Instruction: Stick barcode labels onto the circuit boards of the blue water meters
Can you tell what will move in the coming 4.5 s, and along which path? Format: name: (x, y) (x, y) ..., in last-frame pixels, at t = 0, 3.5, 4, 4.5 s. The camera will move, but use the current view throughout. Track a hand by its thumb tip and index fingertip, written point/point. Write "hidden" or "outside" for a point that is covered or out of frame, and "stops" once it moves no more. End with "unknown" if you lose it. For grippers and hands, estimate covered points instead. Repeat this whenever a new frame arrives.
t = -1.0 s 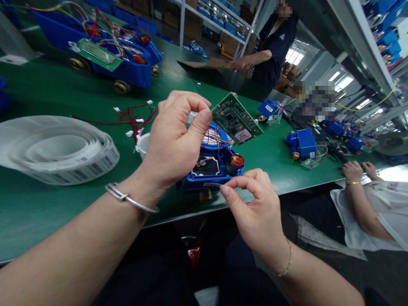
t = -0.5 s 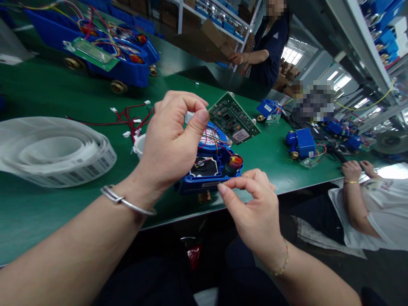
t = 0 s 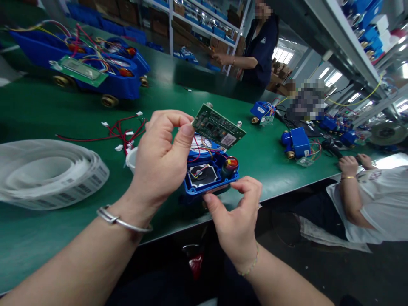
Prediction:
blue water meter: (207, 168) (272, 133) stops
green circuit board with display: (218, 128) (275, 128) stops
blue water meter: (83, 64) hidden (175, 100) (200, 171)
green circuit board with display: (81, 71) hidden (183, 147) (203, 214)

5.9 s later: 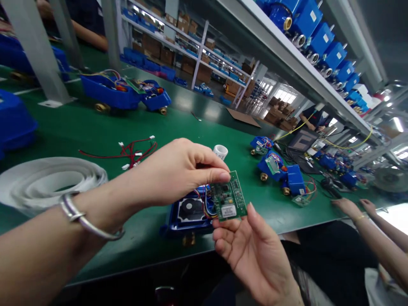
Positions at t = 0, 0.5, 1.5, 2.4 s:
green circuit board with display: (228, 196) (226, 199) (184, 258) (184, 258)
small roll of barcode labels: (134, 183) (134, 183) (134, 183) (130, 212)
left hand: (229, 177)/(230, 181) (228, 174)/(226, 181) (122, 224)/(135, 206) (134, 198)/(118, 221)
right hand: (246, 204)/(227, 213) (241, 205)/(214, 213) unknown

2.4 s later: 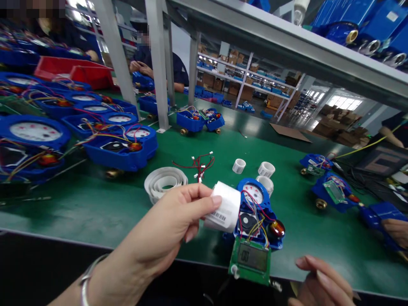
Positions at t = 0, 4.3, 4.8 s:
small roll of barcode labels: (223, 207) outside outside
right hand: (294, 285)/(323, 280) outside outside

